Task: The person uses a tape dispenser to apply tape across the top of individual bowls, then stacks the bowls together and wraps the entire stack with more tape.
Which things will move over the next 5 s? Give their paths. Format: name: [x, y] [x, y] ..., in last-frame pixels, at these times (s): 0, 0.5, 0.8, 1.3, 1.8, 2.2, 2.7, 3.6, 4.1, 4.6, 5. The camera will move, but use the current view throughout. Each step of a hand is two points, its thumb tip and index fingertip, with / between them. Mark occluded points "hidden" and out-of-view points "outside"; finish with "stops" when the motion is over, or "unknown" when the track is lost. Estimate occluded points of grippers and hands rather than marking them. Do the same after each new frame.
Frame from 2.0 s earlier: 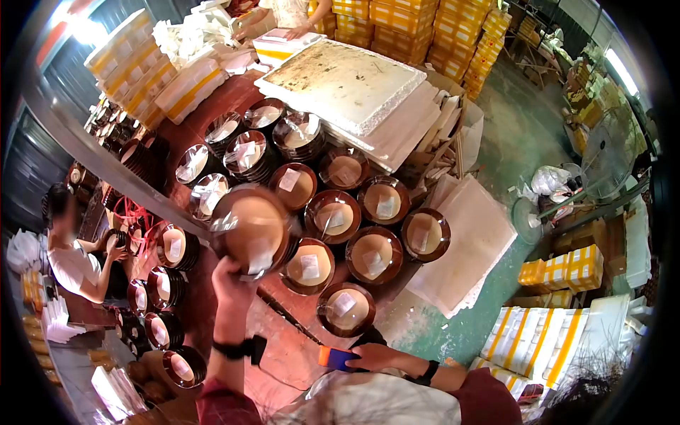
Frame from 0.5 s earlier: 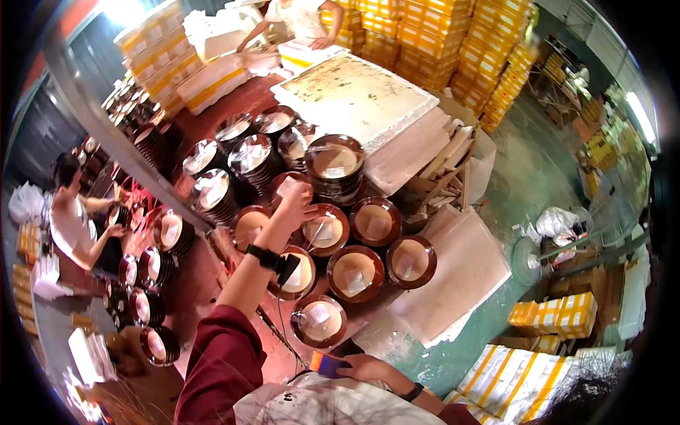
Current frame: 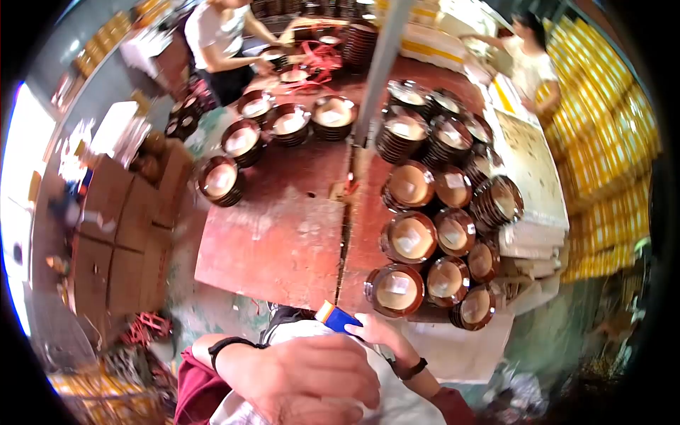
blue and orange tape dispenser: [339, 318] [274, 323] [271, 294] [295, 256] [296, 247] [300, 249] [300, 249] [300, 249] [299, 247] [225, 280] [207, 290]
stack of brown glazed bowls: [221, 181] [221, 181] [221, 181] [221, 181] [221, 181] [221, 181] [225, 187] [248, 240] stops
left hand: outside/[347, 414] [116, 410]/[121, 400] [96, 389]/[102, 380] [89, 360]/[98, 351] [168, 268]/[171, 271] [188, 197]/[193, 197] [199, 173]/[214, 172] [222, 229]/[236, 226] [216, 245]/[228, 245] [168, 262]/[175, 260] [172, 269]/[184, 271]
right hand: [346, 327]/[348, 321] [266, 331]/[278, 329] [261, 303]/[269, 308] [281, 268]/[290, 269] [283, 259]/[290, 259] [247, 200]/[259, 196] [243, 177]/[243, 175] [273, 240]/[275, 247] [286, 259]/[294, 258] [219, 296]/[229, 282] [199, 302]/[215, 291]

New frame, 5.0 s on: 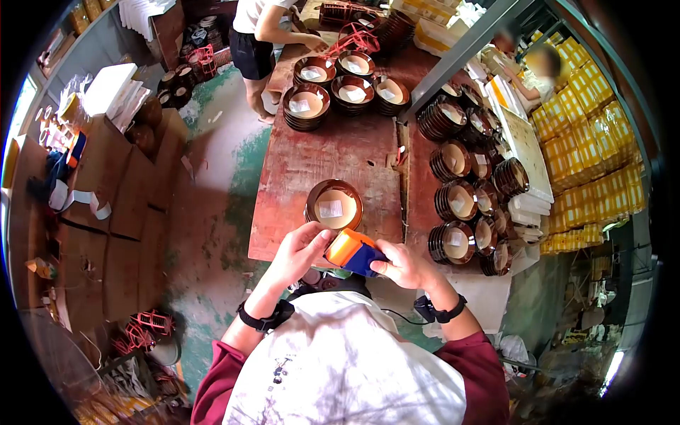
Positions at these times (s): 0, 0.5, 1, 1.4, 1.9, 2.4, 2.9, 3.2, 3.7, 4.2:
blue and orange tape dispenser: [355, 253] [347, 250] [393, 219] [381, 198] [388, 200] [389, 206] [394, 206] [399, 196] [397, 210] [407, 215]
left hand: [328, 233]/[333, 235] [319, 231]/[318, 232] [256, 181]/[256, 188] [294, 202]/[290, 208] [306, 205]/[299, 212] [301, 207]/[285, 207] [290, 206]/[305, 201] [294, 205]/[301, 206] [373, 228]/[368, 191] [368, 221]/[370, 191]
right hand: [370, 265]/[372, 250] [360, 258]/[366, 253] [403, 217]/[402, 224] [388, 190]/[389, 199] [398, 193]/[394, 202] [397, 200]/[392, 209] [402, 199]/[400, 208] [406, 193]/[408, 200] [404, 209]/[400, 213] [419, 215]/[417, 215]

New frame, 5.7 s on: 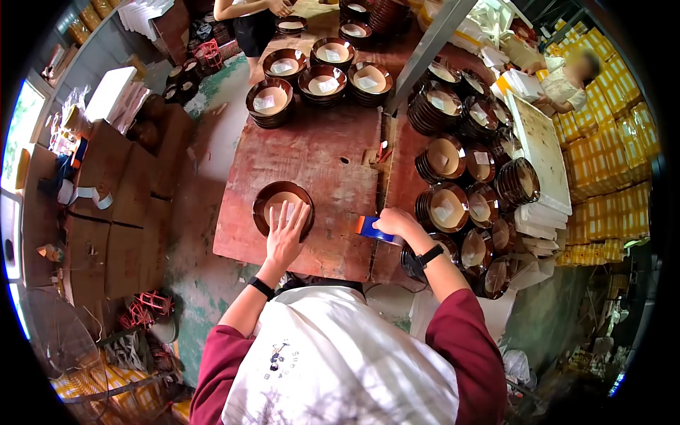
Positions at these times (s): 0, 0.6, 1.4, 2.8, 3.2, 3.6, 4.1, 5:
blue and orange tape dispenser: [377, 228] [373, 216] [368, 200] stops
left hand: [307, 236]/[307, 206] [304, 236]/[306, 205] [307, 238]/[309, 205] [311, 234]/[319, 214] [316, 231]/[321, 214] [315, 228]/[321, 214] [313, 235]/[320, 217] [314, 242]/[321, 227]
right hand: [380, 225]/[384, 224] [369, 218]/[373, 218] [346, 215]/[349, 213] [317, 214]/[326, 210] [316, 216]/[320, 214] [317, 221]/[324, 220] [320, 219]/[330, 224] [323, 211]/[330, 219]

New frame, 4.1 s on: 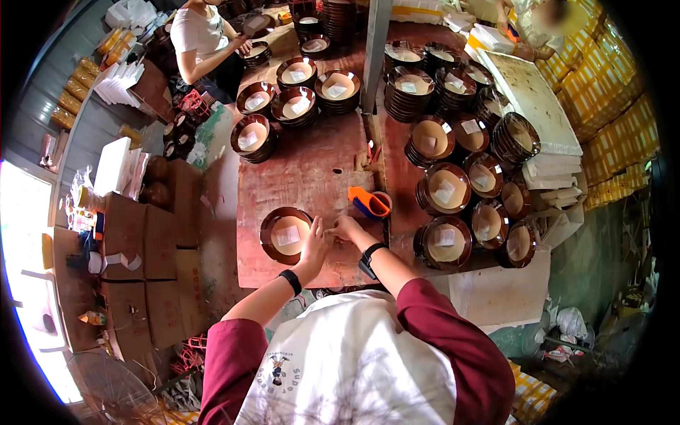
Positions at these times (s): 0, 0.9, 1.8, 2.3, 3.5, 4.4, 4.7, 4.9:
blue and orange tape dispenser: [369, 203] [369, 203] [369, 203] [369, 203] [306, 259] [357, 253] [327, 257] [301, 269]
left hand: [320, 250]/[323, 232] [325, 256]/[329, 240] [314, 251]/[313, 242] [332, 255]/[332, 246] [269, 227]/[259, 214] [282, 255]/[277, 253] [274, 256]/[268, 252] [261, 264]/[274, 261]
right hand: [325, 233]/[337, 235] [326, 225]/[336, 230] [402, 273]/[399, 281] [408, 264]/[406, 270] [308, 280]/[312, 262] [357, 269]/[359, 260] [334, 274]/[330, 261] [313, 286]/[302, 267]

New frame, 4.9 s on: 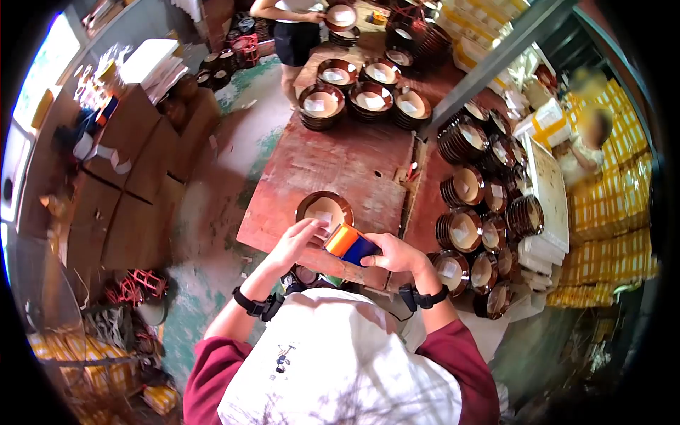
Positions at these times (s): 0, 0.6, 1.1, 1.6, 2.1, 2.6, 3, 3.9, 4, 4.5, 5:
blue and orange tape dispenser: [351, 245] [320, 236] [370, 218] [385, 220] [386, 226] [382, 230] [380, 235] [409, 249] [414, 247] [406, 249] [400, 234]
stack of brown glazed bowls: [324, 217] [324, 217] [324, 217] [324, 217] [324, 217] [324, 220] [325, 217] [332, 218] [334, 218] [334, 219] [336, 198]
left hand: [318, 225]/[326, 228] [288, 217]/[285, 222] [250, 197]/[252, 198] [294, 216]/[291, 213] [290, 218]/[288, 213] [292, 208]/[301, 210] [345, 242]/[336, 208] [346, 246]/[341, 206] [347, 246]/[341, 206] [343, 249]/[344, 221] [344, 213]/[342, 192]
right hand: [363, 265]/[355, 244] [323, 251]/[321, 251] [365, 215]/[373, 228] [386, 216]/[386, 225] [390, 224]/[385, 231] [386, 234]/[383, 241] [386, 239]/[383, 244] [418, 254]/[419, 260] [425, 253]/[424, 259] [416, 255]/[418, 260] [408, 232]/[403, 239]

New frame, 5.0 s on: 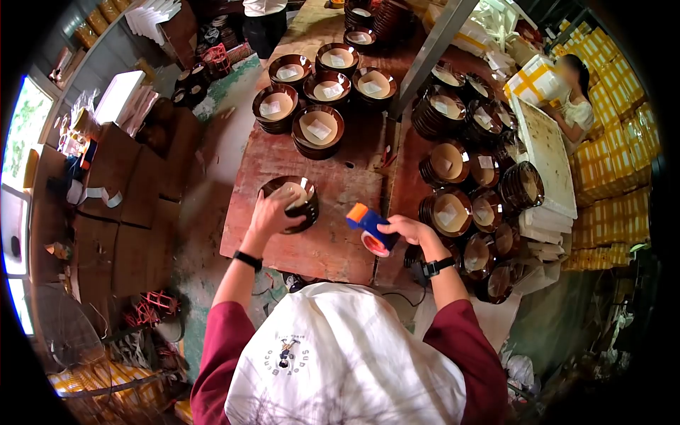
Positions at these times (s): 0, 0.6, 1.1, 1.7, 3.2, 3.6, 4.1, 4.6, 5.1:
blue and orange tape dispenser: [372, 228] [341, 224] [340, 235] [343, 246] [319, 259] [294, 246] [278, 237] [271, 235] [300, 231]
stack of brown glazed bowls: [289, 204] [291, 193] [295, 196] [302, 196] [289, 177] stops
left hand: [303, 217]/[298, 196] [301, 183]/[292, 174] [313, 193]/[314, 175] [312, 226]/[316, 186] [304, 171]/[261, 151] [306, 168]/[259, 152] [306, 160]/[262, 148] [293, 199]/[296, 149] [304, 167]/[264, 156]
right hand: [377, 226]/[375, 233] [354, 221]/[346, 226] [350, 234]/[338, 234] [354, 243]/[342, 244] [325, 254]/[318, 261] [300, 238]/[293, 245] [284, 236]/[274, 236] [282, 235]/[271, 236] [312, 233]/[301, 233]

